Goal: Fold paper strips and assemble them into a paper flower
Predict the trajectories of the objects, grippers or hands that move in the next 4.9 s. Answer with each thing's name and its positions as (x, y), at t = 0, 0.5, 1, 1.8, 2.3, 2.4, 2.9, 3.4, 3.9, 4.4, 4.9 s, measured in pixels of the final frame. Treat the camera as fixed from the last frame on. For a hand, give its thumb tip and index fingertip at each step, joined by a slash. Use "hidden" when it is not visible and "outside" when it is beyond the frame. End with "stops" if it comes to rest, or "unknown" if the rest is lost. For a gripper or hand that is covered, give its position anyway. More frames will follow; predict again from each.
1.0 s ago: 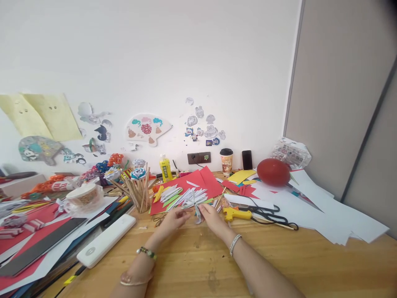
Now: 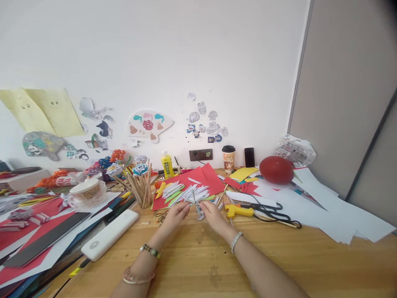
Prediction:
white folded paper-strip flower: (196, 204) (192, 200) (201, 211) (199, 215) (199, 216) (199, 215) (198, 212) stops
left hand: (192, 206)/(188, 216) (189, 205)/(191, 201) (196, 217)/(200, 207) (198, 208)/(201, 210) (197, 207)/(196, 208) (197, 208)/(196, 206) (196, 208)/(195, 206) stops
right hand: (200, 203)/(195, 207) (202, 200)/(200, 196) (203, 200)/(205, 207) (199, 208)/(198, 206) (199, 208)/(198, 206) (199, 208)/(198, 205) (199, 208)/(197, 206) (198, 210)/(196, 207) (197, 211)/(197, 207) stops

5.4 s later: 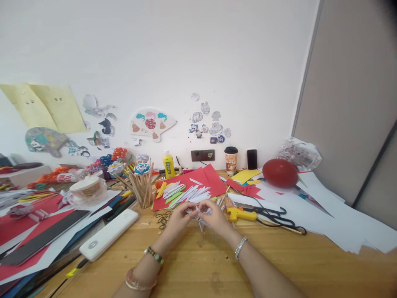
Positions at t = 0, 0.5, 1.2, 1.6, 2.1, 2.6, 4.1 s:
white folded paper-strip flower: (200, 218) (201, 213) (199, 214) (199, 221) (200, 226) (200, 227) (195, 219)
left hand: (198, 211)/(199, 208) (197, 212)/(199, 210) (196, 212)/(194, 215) (199, 214)/(195, 213) (202, 221)/(197, 217) (200, 221)/(198, 219) (199, 216)/(193, 215)
right hand: (199, 212)/(199, 211) (201, 210)/(201, 212) (201, 211)/(197, 212) (198, 215)/(198, 212) (201, 221)/(201, 216) (201, 222)/(200, 217) (199, 216)/(195, 221)

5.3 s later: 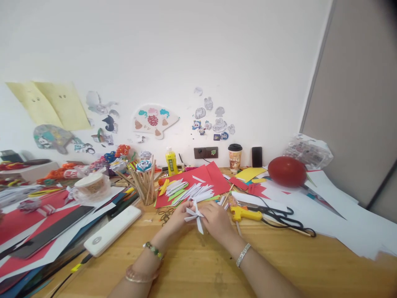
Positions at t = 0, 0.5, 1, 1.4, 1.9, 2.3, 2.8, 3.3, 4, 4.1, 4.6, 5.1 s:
white folded paper-strip flower: (197, 215) (194, 213) (196, 216) (196, 213) (195, 212) (193, 213) (195, 214) (192, 208) (199, 212) (198, 212) (201, 210) (202, 213)
left hand: (200, 210)/(195, 211) (199, 213)/(197, 210) (199, 210)/(199, 211) (198, 207)/(196, 210) (198, 208)/(195, 209) (199, 211)/(195, 210) (200, 207)/(194, 211) (193, 200)/(193, 203) (197, 204)/(197, 207) (192, 200)/(194, 204) (200, 213)/(203, 210) (203, 219)/(202, 213)
right hand: (201, 214)/(198, 215) (200, 213)/(198, 218) (199, 215)/(195, 214) (200, 213)/(195, 212) (199, 212)/(195, 210) (198, 213)/(194, 213) (201, 212)/(198, 214) (200, 210)/(194, 208) (201, 205)/(203, 202) (202, 205)/(205, 201) (204, 205)/(206, 201) (205, 208)/(205, 203)

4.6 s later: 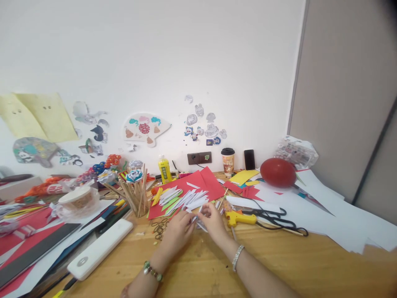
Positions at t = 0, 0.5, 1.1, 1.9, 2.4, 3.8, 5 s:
left hand: (195, 221)/(198, 218) (198, 228)/(197, 221) (200, 234)/(198, 222) (194, 222)/(195, 218) (197, 220)/(197, 219) (195, 216)/(197, 219) (198, 222)/(199, 227)
right hand: (199, 213)/(201, 209) (200, 215)/(200, 210) (198, 218)/(197, 211) (203, 208)/(201, 207) (198, 215)/(198, 218) (196, 216)/(196, 215) (199, 217)/(199, 218)

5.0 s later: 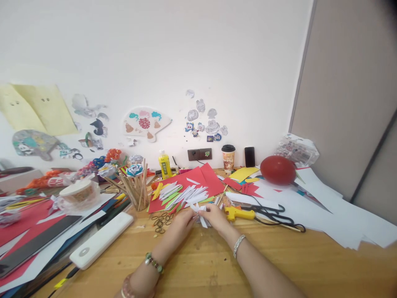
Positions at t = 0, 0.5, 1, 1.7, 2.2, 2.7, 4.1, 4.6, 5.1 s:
white folded paper-strip flower: (199, 212) (199, 212) (199, 215) (196, 217) (197, 215) (197, 216) (195, 223) stops
left hand: (197, 217)/(198, 222) (197, 216)/(198, 219) (195, 217)/(198, 219) (195, 218)/(198, 213) (196, 217)/(200, 212) (194, 211)/(199, 209) (197, 216)/(193, 216) (198, 217)/(196, 215) (198, 219)/(192, 217)

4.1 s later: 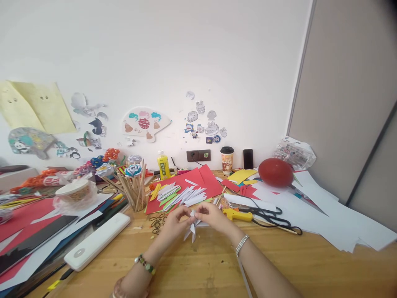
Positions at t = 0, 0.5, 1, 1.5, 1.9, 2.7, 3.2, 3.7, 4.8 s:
left hand: (195, 218)/(191, 217) (196, 218)/(194, 216) (196, 220)/(190, 218) (196, 220)/(190, 219) (194, 217)/(193, 212) (189, 212)/(193, 212) (194, 219)/(192, 217) stops

